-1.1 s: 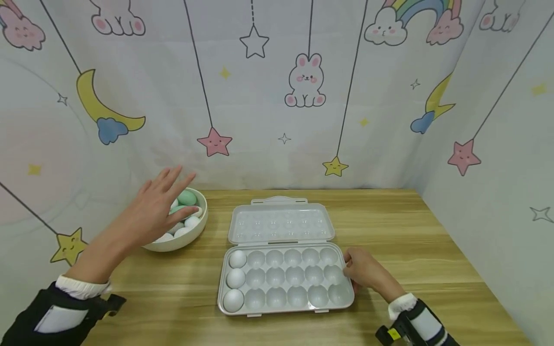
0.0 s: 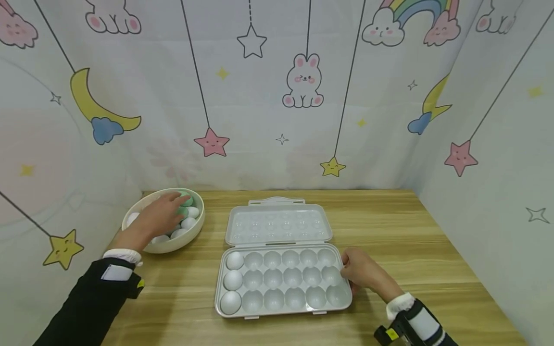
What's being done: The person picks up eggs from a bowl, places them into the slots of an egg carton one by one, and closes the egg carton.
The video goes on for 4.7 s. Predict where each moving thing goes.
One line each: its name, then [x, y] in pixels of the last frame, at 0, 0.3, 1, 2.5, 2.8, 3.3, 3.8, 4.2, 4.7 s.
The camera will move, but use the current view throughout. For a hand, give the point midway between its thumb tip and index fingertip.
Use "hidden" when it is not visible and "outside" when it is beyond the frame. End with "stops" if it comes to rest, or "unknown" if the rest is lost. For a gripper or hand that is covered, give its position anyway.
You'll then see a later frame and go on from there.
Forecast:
green egg: [182, 211] [183, 211] [184, 212] [225, 200] [241, 218] [254, 243] [254, 252] [254, 258] [254, 259]
left hand: [185, 206] [186, 209] [186, 212] [225, 197] [242, 215] [255, 241] [256, 249] [256, 255] [255, 256]

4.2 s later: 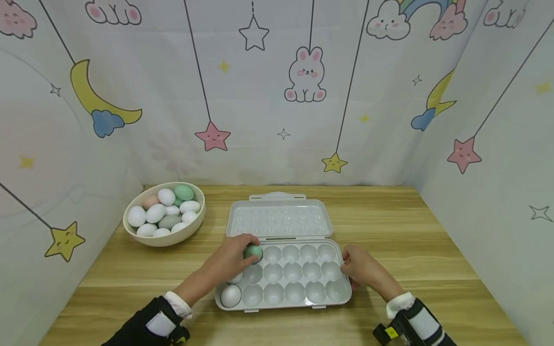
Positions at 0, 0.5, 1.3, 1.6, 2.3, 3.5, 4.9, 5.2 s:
left hand: [256, 249] [255, 250] [254, 250] [251, 242] [210, 205] [166, 193] [163, 207] [165, 204]

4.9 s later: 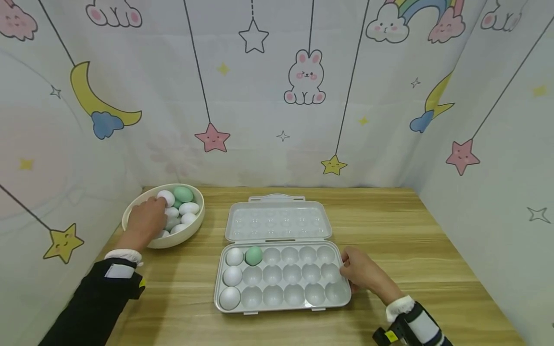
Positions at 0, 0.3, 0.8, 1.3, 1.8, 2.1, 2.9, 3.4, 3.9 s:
white egg: [158, 213] [161, 209] [170, 192] [202, 188] [233, 213] [246, 233] [254, 271] stops
left hand: [162, 209] [164, 205] [172, 185] [204, 184] [236, 210] [248, 233] [257, 268] stops

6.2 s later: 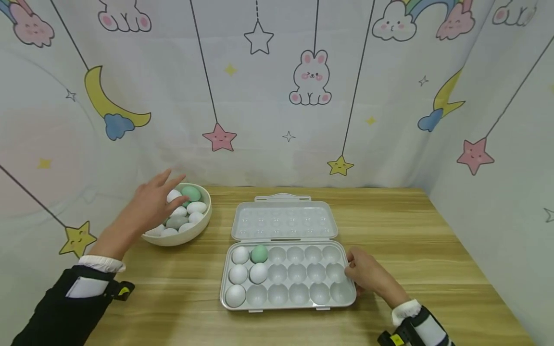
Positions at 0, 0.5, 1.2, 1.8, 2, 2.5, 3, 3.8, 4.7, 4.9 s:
white egg: [174, 196] [174, 196] [176, 198] [176, 196] [174, 196] [173, 188] [193, 190] [235, 244] [255, 294] [256, 296]
left hand: [184, 188] [174, 191] [175, 192] [178, 194] [176, 194] [178, 188] [200, 192] [239, 245] [254, 294] [255, 295]

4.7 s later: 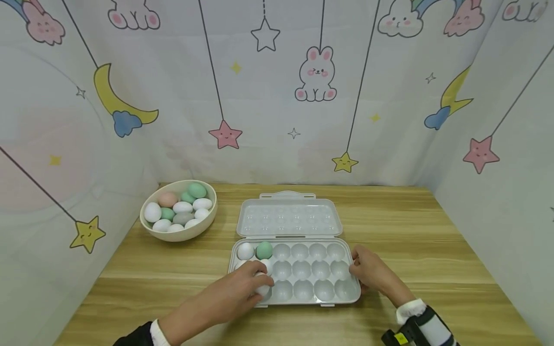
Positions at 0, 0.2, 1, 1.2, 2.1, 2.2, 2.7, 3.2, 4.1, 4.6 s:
left hand: [262, 288] [262, 289] [261, 288] [259, 287] [248, 263] [243, 254] [213, 213] [202, 184] [192, 181] [193, 185]

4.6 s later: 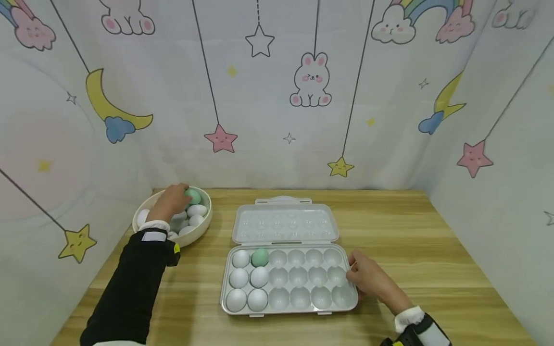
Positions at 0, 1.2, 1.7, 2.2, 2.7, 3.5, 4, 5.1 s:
green egg: [192, 196] [194, 193] [196, 190] [209, 195] [242, 217] [272, 240] [278, 255] [279, 258]
left hand: [187, 191] [192, 190] [198, 189] [211, 196] [242, 218] [274, 241] [278, 253] [278, 258]

